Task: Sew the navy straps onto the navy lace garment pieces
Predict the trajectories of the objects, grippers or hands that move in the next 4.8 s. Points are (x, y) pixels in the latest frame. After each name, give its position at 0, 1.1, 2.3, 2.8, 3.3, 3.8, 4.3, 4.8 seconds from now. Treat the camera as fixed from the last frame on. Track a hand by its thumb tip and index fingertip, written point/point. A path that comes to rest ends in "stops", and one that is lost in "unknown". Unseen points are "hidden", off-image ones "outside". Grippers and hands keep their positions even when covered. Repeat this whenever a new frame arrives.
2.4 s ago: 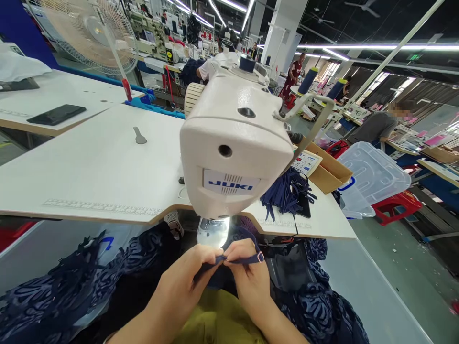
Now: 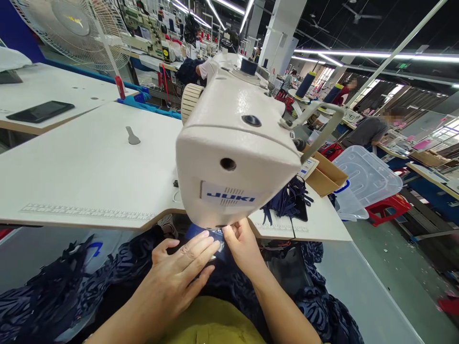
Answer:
navy lace garment: (222, 268) (224, 272) (216, 281) (209, 288) (201, 282) (219, 281) (227, 275) (211, 303)
left hand: (204, 263)/(220, 247) (216, 253)/(222, 236) (214, 257)/(223, 242) (178, 281)/(198, 282) (108, 271)/(123, 263) (198, 277)/(206, 281) (211, 282)/(224, 277) (212, 340)/(220, 277)
right hand: (225, 226)/(224, 221) (222, 214)/(216, 215) unknown

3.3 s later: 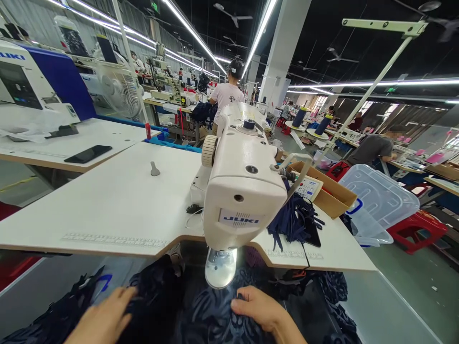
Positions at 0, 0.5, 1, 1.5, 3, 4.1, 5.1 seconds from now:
navy lace garment: (214, 315) (233, 313) (241, 306) (226, 334) (234, 288) (234, 288) (234, 297)
left hand: (127, 300)/(140, 293) (212, 307)/(219, 312) (225, 314)/(237, 310) outside/(234, 307) (210, 275)/(228, 260) (207, 275)/(225, 260) (212, 293)/(234, 269)
right hand: (233, 305)/(240, 313) (238, 280)/(243, 301) (247, 272)/(244, 295) (223, 343)/(213, 343) (239, 245)/(233, 245) (236, 244)/(232, 247) (238, 251)/(239, 251)

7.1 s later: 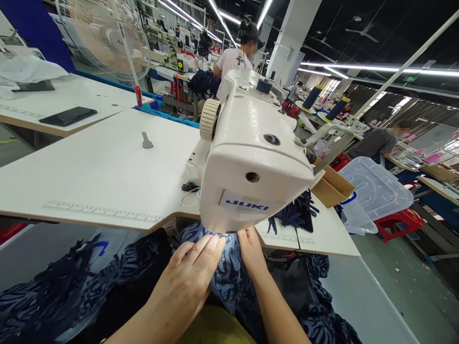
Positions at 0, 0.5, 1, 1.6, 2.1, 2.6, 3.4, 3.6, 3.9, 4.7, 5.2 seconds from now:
navy lace garment: (229, 272) (238, 291) (220, 280) (226, 281) (203, 283) (212, 280) (216, 281) (218, 284) (227, 280) (230, 276) (228, 279)
navy strap with slider: hidden hidden (273, 207) (272, 213) (246, 233) (246, 228) (241, 228) (230, 231) hidden hidden hidden
right hand: (239, 225)/(233, 230) (248, 254)/(244, 256) (272, 198)/(269, 200) (274, 203)/(267, 207) (241, 238)/(243, 232) (229, 237)/(233, 236) (234, 229)/(233, 231) (230, 224)/(227, 228) (229, 220)/(223, 220) (229, 220)/(223, 221) (224, 219)/(216, 213)

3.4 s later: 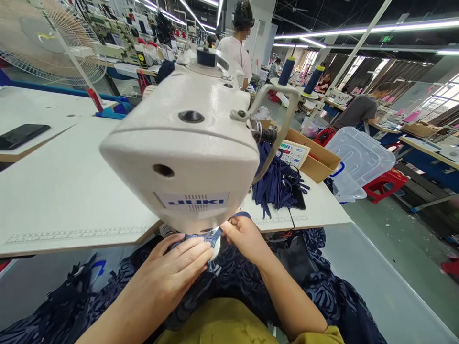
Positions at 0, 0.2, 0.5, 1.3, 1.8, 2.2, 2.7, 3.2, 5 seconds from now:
navy lace garment: (204, 282) (205, 285) (215, 279) (219, 273) (216, 277) (220, 282) (223, 281) (225, 276) (202, 280)
navy strap with slider: (228, 223) (217, 227) hidden hidden hidden hidden hidden hidden hidden
left hand: (202, 264)/(217, 255) (204, 260)/(214, 246) (208, 257)/(215, 241) (208, 257)/(217, 240) (209, 257)/(213, 238) (211, 260)/(214, 242) (212, 257)/(216, 240) (214, 255)/(217, 238) (182, 264)/(187, 262)
right hand: (220, 226)/(220, 226) (216, 221)/(213, 225) (214, 217)/(209, 218) (216, 216)/(210, 218) (210, 217)/(201, 212) (211, 218)/(199, 218) (210, 218)/(202, 217) (215, 215)/(205, 213) (211, 249)/(203, 251)

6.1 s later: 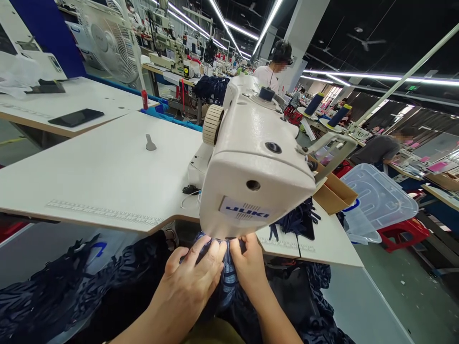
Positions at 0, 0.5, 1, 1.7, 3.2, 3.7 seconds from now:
navy lace garment: (228, 282) (237, 282) (246, 286) (224, 287) stops
navy strap with slider: hidden hidden hidden (235, 241) (224, 245) (224, 246)
left hand: (221, 261)/(231, 245) (221, 261)/(226, 245) (233, 275)/(226, 246) (197, 272)/(218, 252) (197, 268)/(223, 252) (197, 270)/(222, 252)
right hand: (235, 239)/(235, 240) (247, 245)/(245, 249) (268, 255)/(273, 263) (236, 247)/(240, 241) (232, 239)/(229, 251) (233, 239)/(224, 246)

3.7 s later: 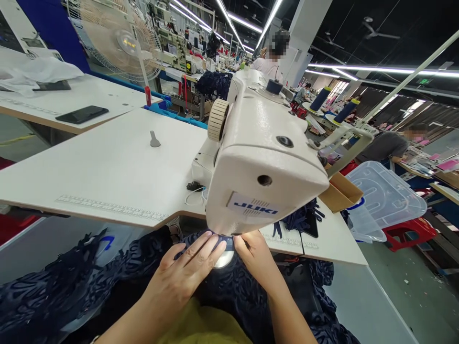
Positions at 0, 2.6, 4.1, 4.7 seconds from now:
navy lace garment: (231, 282) (244, 299) (222, 291) (210, 299)
navy strap with slider: (228, 242) (279, 270) (227, 272) hidden
left hand: (202, 264)/(227, 248) (54, 215)/(70, 204) (210, 282)/(219, 267) (207, 281)/(210, 282)
right hand: (237, 235)/(228, 242) (275, 259)/(275, 254) (237, 267)/(228, 262) (221, 290)/(216, 290)

